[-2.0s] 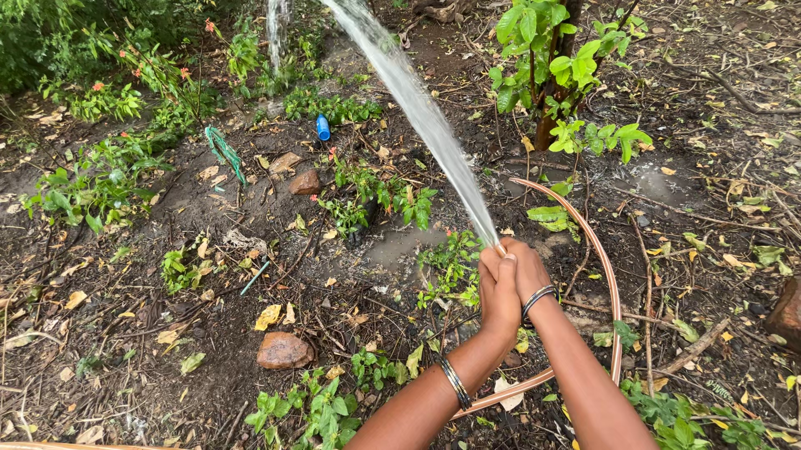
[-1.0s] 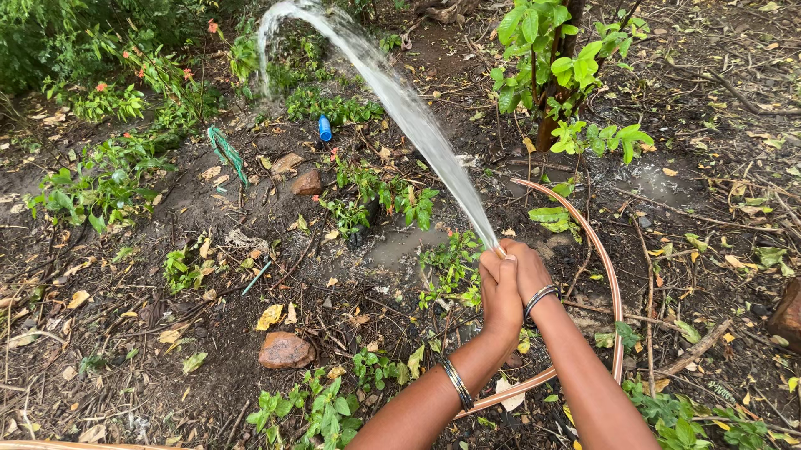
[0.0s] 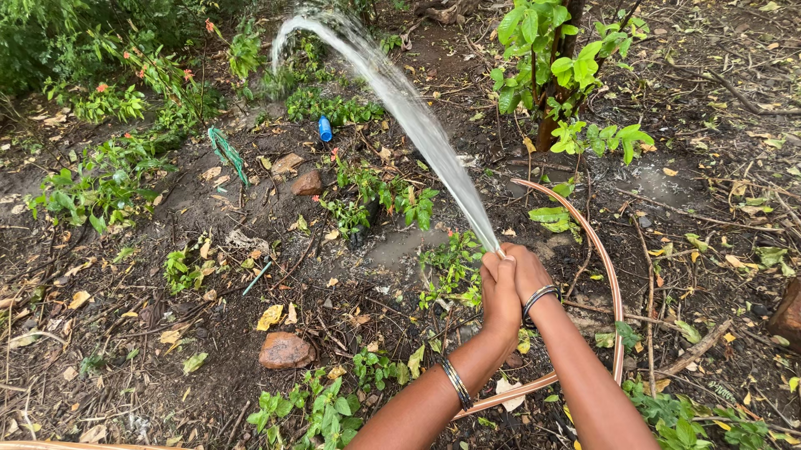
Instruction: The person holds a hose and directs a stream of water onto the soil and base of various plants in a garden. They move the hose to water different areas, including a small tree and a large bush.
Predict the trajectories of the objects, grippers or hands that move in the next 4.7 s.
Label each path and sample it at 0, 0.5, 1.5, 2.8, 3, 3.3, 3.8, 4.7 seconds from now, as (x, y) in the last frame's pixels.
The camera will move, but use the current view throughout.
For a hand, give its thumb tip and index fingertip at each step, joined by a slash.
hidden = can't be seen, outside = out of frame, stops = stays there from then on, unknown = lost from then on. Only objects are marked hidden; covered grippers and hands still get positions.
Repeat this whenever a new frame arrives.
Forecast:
orange striped garden hose: (533, 385) (534, 385) (537, 389) (552, 353) (552, 355) (550, 351) (543, 349) (527, 362)
left hand: (507, 259)/(502, 253) (507, 260)/(504, 253) (517, 262)/(505, 258) (567, 286)/(553, 263) (556, 296)/(535, 260) (572, 317)/(538, 259) (559, 322)/(522, 261) (541, 318)/(512, 263)
right hand: (485, 259)/(496, 267) (486, 260)/(495, 267) (495, 259)/(506, 260) (546, 264)/(538, 278) (541, 269)/(534, 283) (553, 262)/(545, 280) (543, 256)/(536, 274) (528, 250)/(525, 270)

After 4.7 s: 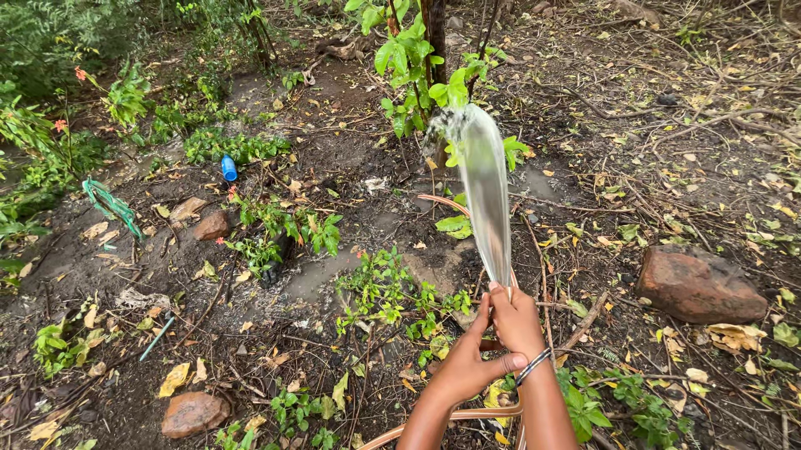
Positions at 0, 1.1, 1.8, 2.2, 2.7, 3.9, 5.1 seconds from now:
orange striped garden hose: (511, 410) (517, 375) (514, 368) (513, 376) (507, 392) stops
left hand: (521, 364)/(480, 300) (518, 320)/(478, 282) (503, 320)/(501, 317) (496, 319)/(476, 291) (500, 316)/(491, 290) stops
right hand: (494, 284)/(493, 306) (485, 273)/(482, 275) (478, 263)/(474, 268) (491, 264)/(483, 271) (494, 272)/(488, 284) (496, 271)/(489, 284) (489, 273)/(482, 285)

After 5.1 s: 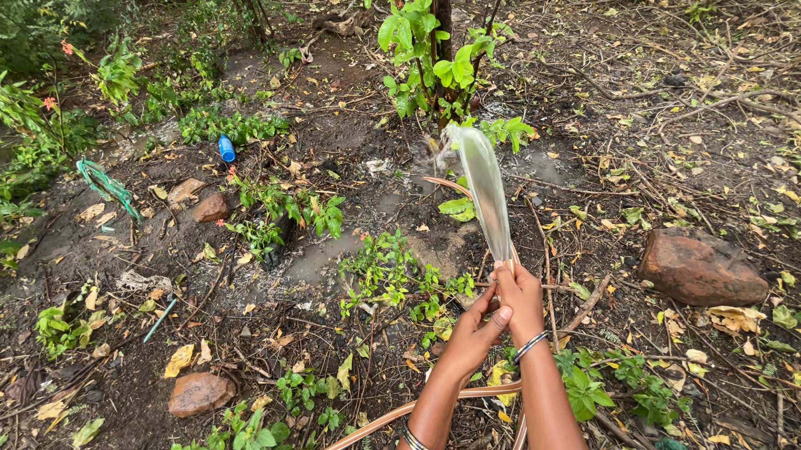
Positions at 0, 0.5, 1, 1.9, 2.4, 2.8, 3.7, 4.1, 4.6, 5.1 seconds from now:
orange striped garden hose: (512, 386) (512, 385) (510, 383) (514, 382) (513, 377) (510, 346) (513, 350) (515, 349) (515, 345) (513, 343)
left hand: (510, 310)/(495, 282) (509, 309)/(494, 284) (507, 308)/(491, 283) (512, 308)/(495, 283) (511, 298)/(496, 272) (493, 254)/(484, 241) (507, 262)/(483, 226) stops
right hand: (500, 264)/(492, 276) (499, 264)/(489, 276) (496, 264)/(486, 274) (500, 262)/(491, 271) (498, 257)/(488, 266) (486, 229)/(484, 243) (488, 231)/(492, 241) stops

